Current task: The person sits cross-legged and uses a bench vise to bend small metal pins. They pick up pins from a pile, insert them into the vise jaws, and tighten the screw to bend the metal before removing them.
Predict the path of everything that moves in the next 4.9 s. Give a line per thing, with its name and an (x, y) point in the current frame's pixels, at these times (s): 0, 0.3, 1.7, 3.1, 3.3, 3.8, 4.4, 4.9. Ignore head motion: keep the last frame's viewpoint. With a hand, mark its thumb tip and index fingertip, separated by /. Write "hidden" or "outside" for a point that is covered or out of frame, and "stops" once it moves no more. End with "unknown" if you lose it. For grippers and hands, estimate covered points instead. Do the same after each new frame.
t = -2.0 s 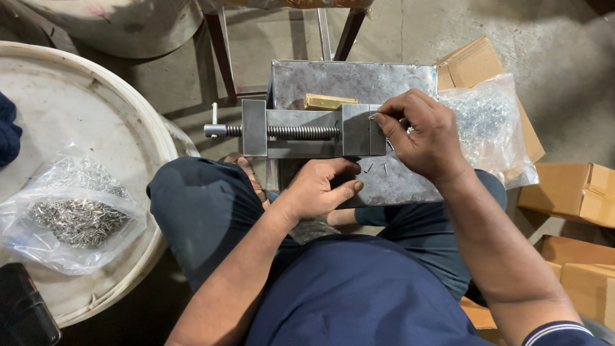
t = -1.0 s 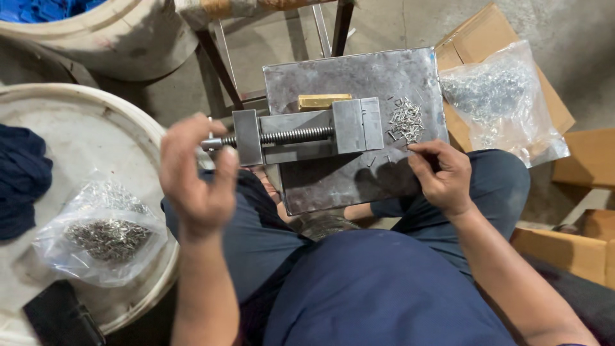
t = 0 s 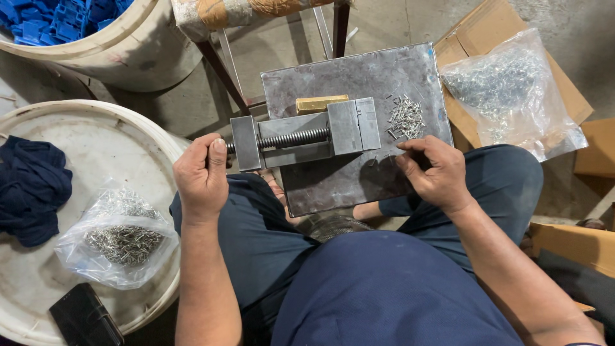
small metal pin: (374, 160) (374, 160) (374, 160) (374, 160) (374, 160) (374, 160) (378, 167) (380, 172)
left hand: (221, 141)/(223, 141) (223, 140)/(222, 139) (215, 153)/(204, 146) (203, 143)/(212, 153) (203, 142)/(212, 155) (200, 144)/(204, 152) (244, 165)/(239, 167) (375, 174)/(374, 169)
right hand: (398, 156)/(402, 146) (396, 157)/(402, 146) (394, 159)/(398, 149) (391, 162)/(395, 150) (390, 161)/(394, 150) (393, 170)/(393, 163) (373, 159)/(376, 146) (385, 157)/(381, 162)

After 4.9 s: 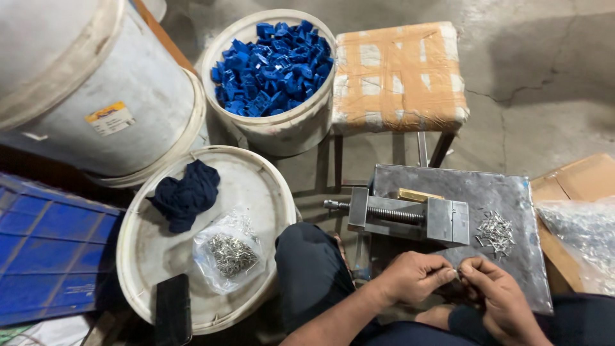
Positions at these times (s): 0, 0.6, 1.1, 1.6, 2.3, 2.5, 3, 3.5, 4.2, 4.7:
small metal pin: (458, 275) (449, 274) (473, 237) (460, 215) stops
small metal pin: hidden hidden (474, 266) (474, 266) (474, 266) (474, 266) (460, 270) (447, 274) (466, 222) (460, 219)
left hand: (453, 275)/(452, 271) (447, 274)/(443, 285) (438, 277)/(442, 265) (445, 278)/(448, 265) (445, 278)/(448, 264) (444, 280)/(446, 266) (441, 281)/(443, 267) (451, 290)/(446, 281) (449, 282)/(451, 272) (449, 284)/(451, 272)
right hand: (465, 264)/(459, 268) (454, 278)/(449, 269) (479, 242)/(484, 238) (470, 217)/(471, 214) (472, 223)/(472, 213) (494, 251)/(491, 242) (482, 275)/(479, 263) (456, 282)/(461, 276) (477, 226)/(480, 222) (469, 221)/(469, 217)

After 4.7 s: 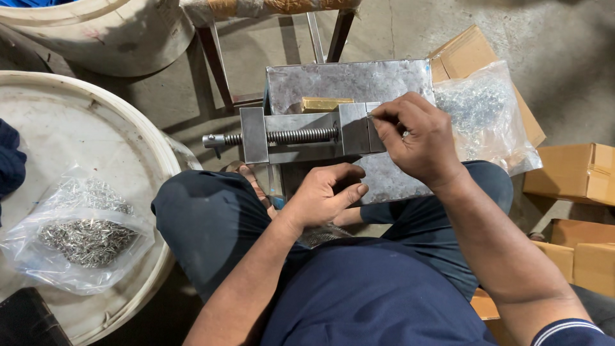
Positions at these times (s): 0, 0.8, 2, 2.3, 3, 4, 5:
small metal pin: hidden hidden hidden (389, 160) (367, 181) (369, 121) (369, 121)
right hand: (379, 118)/(379, 113) (403, 147)/(403, 137) (390, 162)/(389, 152) (391, 164)/(392, 156) (377, 183)/(377, 178) (407, 101)/(406, 94) (377, 182)/(375, 185)

